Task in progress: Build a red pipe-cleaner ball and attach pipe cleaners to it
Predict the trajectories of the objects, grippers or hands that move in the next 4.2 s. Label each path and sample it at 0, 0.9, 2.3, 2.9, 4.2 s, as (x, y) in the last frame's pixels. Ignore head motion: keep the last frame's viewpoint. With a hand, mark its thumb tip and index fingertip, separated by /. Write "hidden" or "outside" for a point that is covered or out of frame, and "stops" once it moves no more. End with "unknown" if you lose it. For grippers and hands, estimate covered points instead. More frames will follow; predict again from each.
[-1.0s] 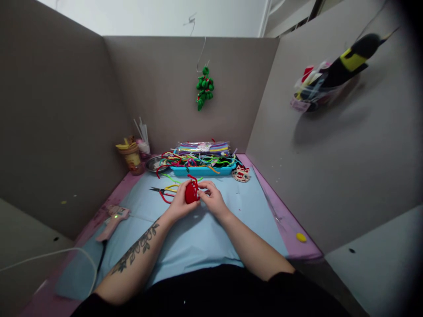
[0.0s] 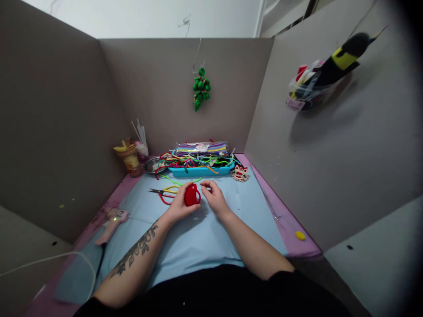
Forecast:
red pipe-cleaner ball: (192, 195) (191, 195) (197, 201) stops
left hand: (199, 206)/(193, 184) (198, 204)/(192, 186) (201, 212)/(199, 189) stops
right hand: (202, 188)/(199, 185) (191, 199)/(192, 201) (197, 192)/(197, 188) (197, 192)/(196, 187) (201, 195)/(202, 198)

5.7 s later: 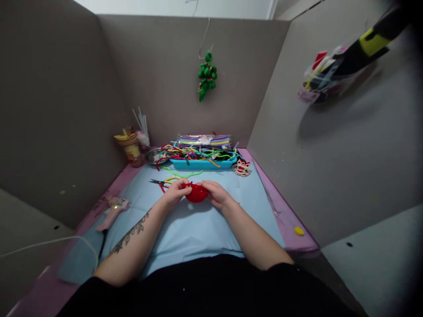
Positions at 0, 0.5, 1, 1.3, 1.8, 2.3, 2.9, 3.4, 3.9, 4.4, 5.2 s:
left hand: (193, 189)/(186, 188) (193, 187)/(187, 186) (197, 192)/(194, 188) (199, 195)/(196, 191) (190, 185)/(185, 181) (190, 186)/(190, 184) (193, 185)/(189, 183) (190, 183)/(188, 179) (195, 188)/(193, 185) (196, 189)/(190, 183) (195, 192)/(196, 191)
right hand: (199, 184)/(196, 187) (198, 188)/(199, 188) (197, 192)/(198, 191) (197, 195)/(199, 193) (198, 191)/(198, 180) (194, 197)/(194, 187) (196, 195)/(195, 189) (196, 192)/(198, 183) (196, 194)/(195, 187) (198, 190)/(194, 184) (199, 188)/(200, 192)

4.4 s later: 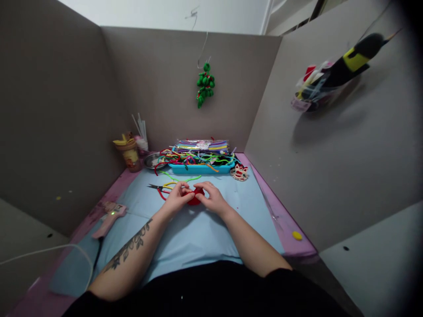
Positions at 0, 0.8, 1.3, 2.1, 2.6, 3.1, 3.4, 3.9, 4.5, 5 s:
red pipe-cleaner ball: (195, 196) (195, 199) (196, 199) (190, 188) (191, 190) (194, 186) (188, 188) (189, 190) stops
left hand: (195, 194)/(189, 188) (194, 197)/(195, 196) (197, 200)/(197, 199) (198, 197)/(185, 173) (195, 201)/(189, 174) (196, 200)/(186, 172) (197, 198)/(189, 173) (197, 201)/(193, 178) (197, 205)/(195, 182) (196, 201)/(193, 181)
right hand: (196, 195)/(193, 189) (198, 193)/(198, 197) (198, 194)/(198, 198) (200, 185)/(200, 190) (197, 189)/(199, 192) (198, 188)/(198, 189) (196, 192)/(195, 192) (195, 193)/(195, 198) (193, 198)/(191, 199) (194, 201)/(192, 199)

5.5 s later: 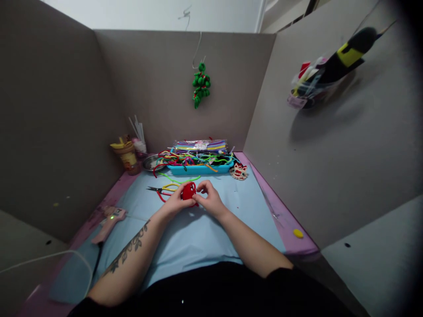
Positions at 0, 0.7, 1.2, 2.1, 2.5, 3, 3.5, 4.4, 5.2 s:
red pipe-cleaner ball: (189, 192) (193, 198) (191, 193) (192, 203) (193, 202) (194, 203) (192, 200) (196, 196) (194, 196)
left hand: (195, 201)/(193, 184) (200, 209)/(198, 188) (199, 203)/(193, 181) (190, 192)/(189, 194) (191, 191)/(188, 195) (191, 193)/(187, 195) (188, 191)/(184, 194) (191, 198)/(192, 199) (191, 193)/(190, 198)
right hand: (194, 196)/(197, 190) (198, 190)/(199, 191) (195, 191)/(195, 194) (193, 193)/(196, 198) (192, 193)/(194, 198) (191, 196)/(194, 200) (193, 194)/(194, 197) (198, 197)/(199, 189) (197, 193)/(198, 188)

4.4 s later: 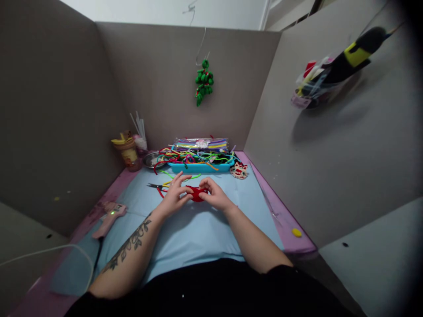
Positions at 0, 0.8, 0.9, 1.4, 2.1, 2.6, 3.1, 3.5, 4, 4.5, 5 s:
red pipe-cleaner ball: (196, 194) (195, 193) (195, 190) (196, 192) (194, 196) (193, 197) (193, 196) (194, 199) (191, 197) (191, 201) (190, 197)
left hand: (192, 195)/(193, 196) (192, 191)/(191, 195) (190, 188)/(189, 193) (189, 187)/(189, 188) (190, 190)/(188, 194) (191, 189)/(187, 195) (188, 186)/(186, 192) (190, 189)/(188, 191) (188, 186)/(186, 187) (190, 188)/(189, 186) (186, 185)/(185, 189)
right hand: (199, 195)/(200, 187) (198, 190)/(199, 185) (201, 186)/(199, 182) (199, 189)/(199, 185) (197, 189)/(198, 191) (199, 193)/(200, 196) (198, 188)/(194, 185) (197, 193)/(193, 189) (197, 191)/(196, 189) (196, 193)/(194, 191) (201, 188)/(198, 185)

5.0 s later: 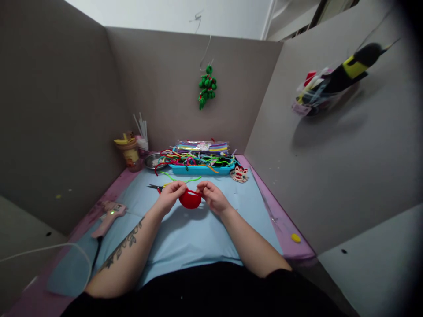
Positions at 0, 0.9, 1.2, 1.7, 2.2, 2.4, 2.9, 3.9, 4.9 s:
red pipe-cleaner ball: (190, 199) (193, 188) (146, 167) (137, 179) (152, 179) (152, 180) (164, 181) (181, 178) (185, 182)
red pipe cleaner: (157, 166) (157, 166) (157, 166) (157, 166) (160, 150) (161, 149) (188, 111) (193, 190) (202, 190)
left hand: (187, 186)/(186, 190) (186, 185)/(186, 188) (143, 166)/(143, 167) (137, 178)/(133, 175) (150, 180)/(148, 178) (151, 180)/(149, 178) (166, 180)/(162, 179) (188, 188)/(187, 193) (194, 198)/(189, 192)
right hand: (202, 190)/(199, 187) (203, 186)/(204, 181) (200, 189)/(199, 187) (190, 164)/(188, 165) (156, 168)/(156, 169) (159, 167)/(161, 168) (192, 103)/(187, 102) (194, 193)/(191, 193) (197, 190)/(196, 193)

